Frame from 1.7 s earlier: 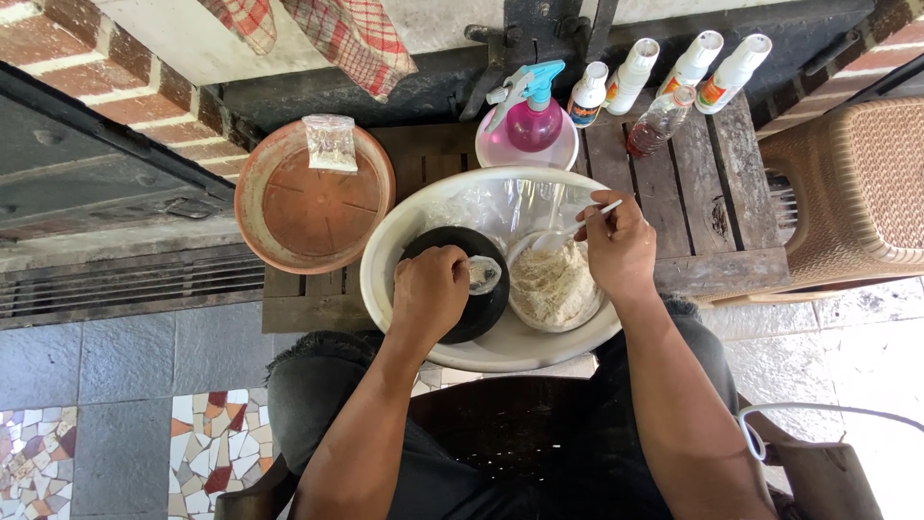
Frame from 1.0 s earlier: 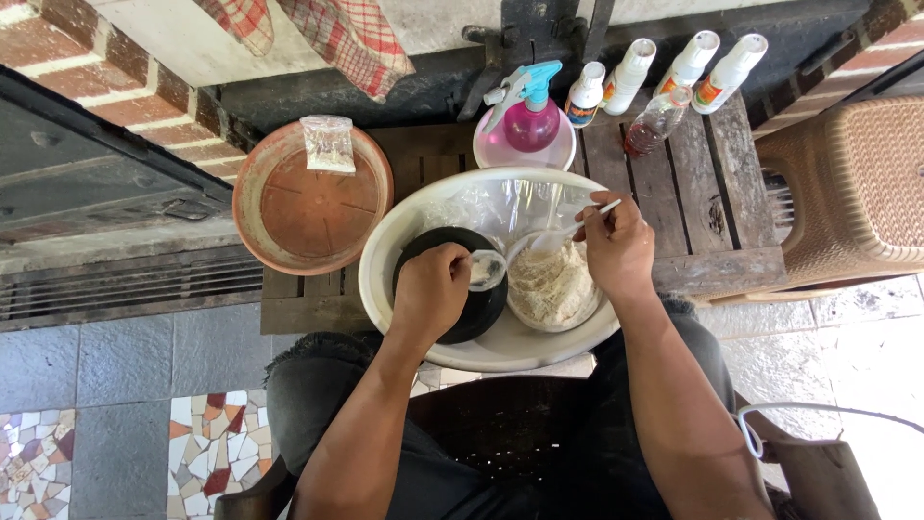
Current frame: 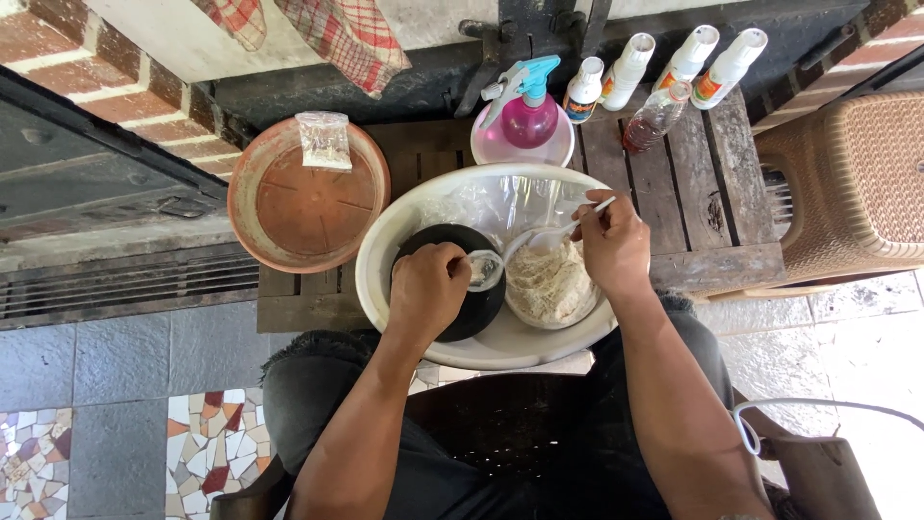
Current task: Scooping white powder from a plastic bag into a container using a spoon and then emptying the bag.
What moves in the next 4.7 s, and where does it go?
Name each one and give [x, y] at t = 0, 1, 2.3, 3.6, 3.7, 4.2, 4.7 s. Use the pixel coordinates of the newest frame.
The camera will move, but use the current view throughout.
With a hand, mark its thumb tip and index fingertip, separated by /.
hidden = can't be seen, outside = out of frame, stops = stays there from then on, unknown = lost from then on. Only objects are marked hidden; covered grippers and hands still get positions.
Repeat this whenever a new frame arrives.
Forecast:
right hand: [589, 210]/[588, 197] [613, 202]/[613, 191] [595, 210]/[592, 196] [584, 213]/[582, 197] [581, 217]/[580, 199] [598, 206]/[598, 190] [605, 205]/[602, 188]

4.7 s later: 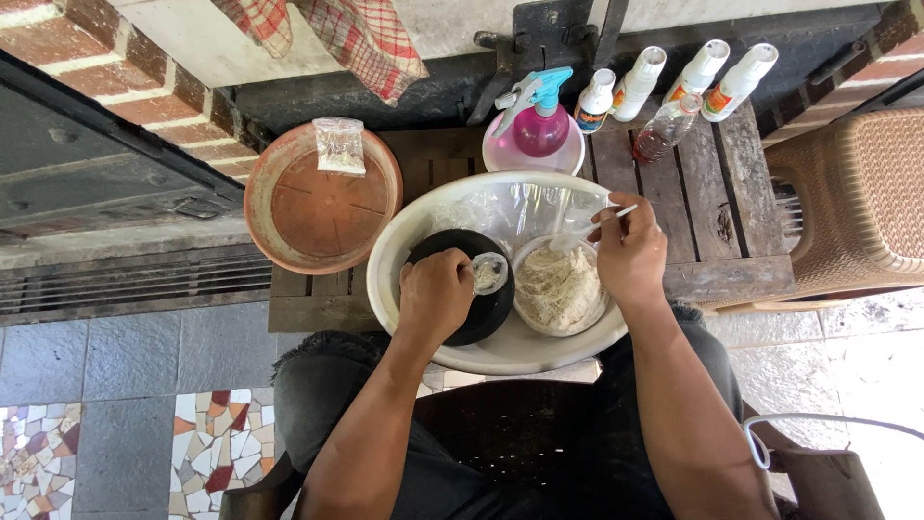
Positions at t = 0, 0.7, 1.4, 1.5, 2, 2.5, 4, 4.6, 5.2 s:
white plastic spoon: [589, 230] [588, 229] [586, 229] [585, 229] [585, 229] [588, 227] [581, 232] [589, 227] [553, 241]
right hand: [614, 215]/[612, 198] [611, 216]/[609, 200] [611, 213]/[609, 200] [607, 216]/[608, 202] [608, 214]/[608, 200] [621, 207]/[622, 196] [606, 219]/[603, 207] [618, 210]/[619, 199] [582, 223]/[585, 209]

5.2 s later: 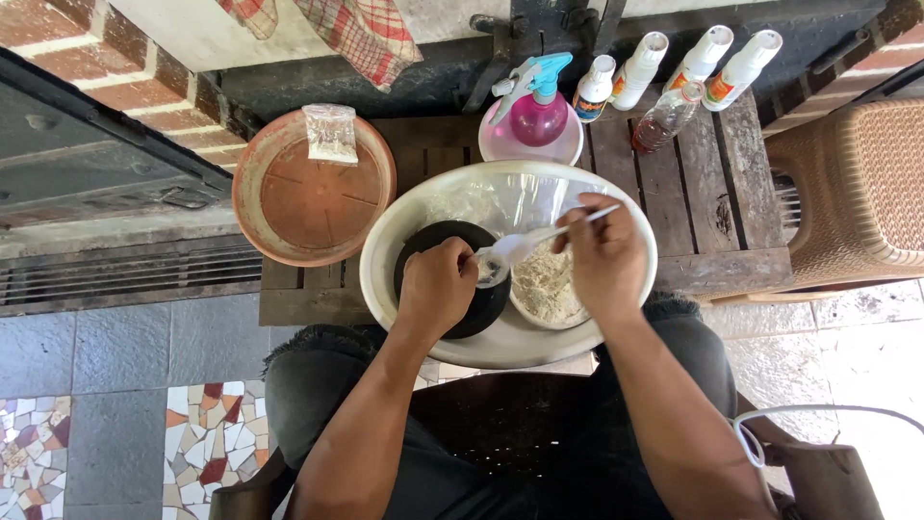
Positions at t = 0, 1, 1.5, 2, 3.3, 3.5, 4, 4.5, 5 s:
white plastic spoon: [550, 233] [594, 222] stops
small clear plastic bag: [489, 269] [484, 262] [490, 261] [504, 230] [491, 241] [490, 234] [476, 224] [479, 235] [486, 234]
left hand: [470, 262]/[472, 263] [465, 256]/[472, 250] [474, 240]/[479, 232] [482, 235]/[487, 240] [511, 254]/[499, 235] [495, 245]/[489, 239] [482, 237]/[484, 257] [477, 235]/[484, 230] [471, 234]/[477, 229]
right hand: [580, 214]/[583, 200] [610, 209]/[662, 181] [511, 265]/[501, 246] [527, 226]/[525, 229] [520, 230]/[521, 233] [506, 244]/[511, 237] [504, 246]/[506, 240] [520, 225]/[518, 229] [516, 232]/[513, 233]

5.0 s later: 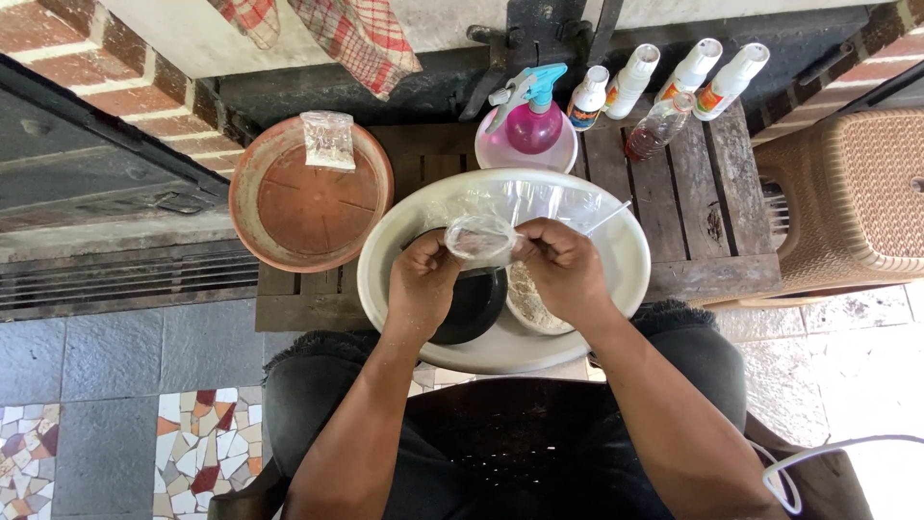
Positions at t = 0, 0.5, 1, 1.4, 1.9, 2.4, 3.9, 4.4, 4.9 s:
small clear plastic bag: [482, 241] [483, 238] [485, 240] [479, 239] [484, 255] [482, 260] [470, 275] [465, 278] [462, 278]
left hand: [467, 241]/[474, 237] [470, 249]/[461, 223] [463, 240]/[470, 246] [452, 244]/[459, 251] [471, 263]/[468, 264] [464, 271]/[456, 276] [449, 281]/[442, 276] [444, 275]/[458, 272] [449, 276]/[461, 263]
right hand: [513, 239]/[509, 240] [513, 235]/[512, 237] [509, 238]/[506, 243] [511, 239]/[508, 238] [500, 245]/[501, 241] [501, 255]/[496, 245] [485, 279]/[489, 281] [485, 283]/[484, 284] [479, 288]/[474, 282]

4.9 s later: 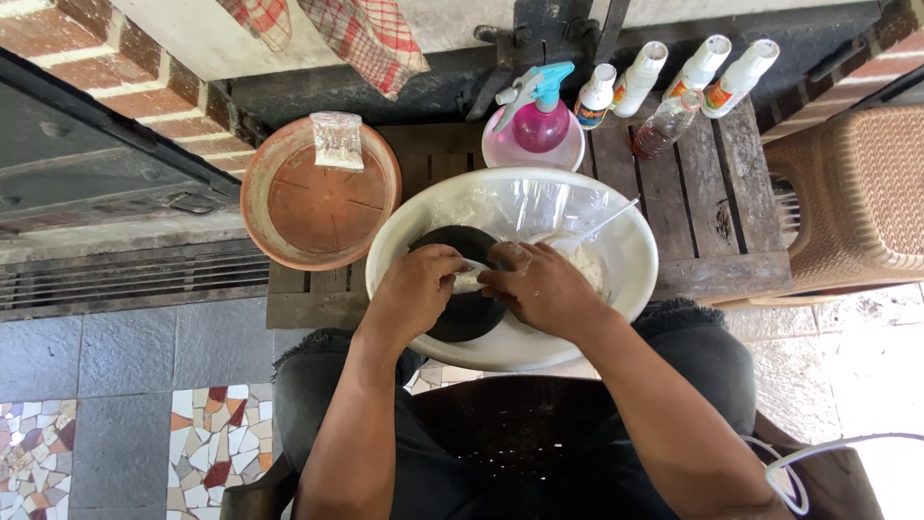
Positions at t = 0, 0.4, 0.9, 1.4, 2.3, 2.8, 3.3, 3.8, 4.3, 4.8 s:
white plastic spoon: [595, 228] [595, 228] [593, 226] [569, 227] [575, 224] [584, 221] [582, 222] stops
right hand: [486, 285]/[481, 279] [641, 188]/[656, 164] [615, 207]/[623, 181] [571, 211]/[565, 215] [582, 204]/[576, 211] [597, 197]/[587, 204] [594, 196]/[584, 204] [583, 203]/[576, 208] [582, 204]/[573, 210] [590, 199]/[578, 205]

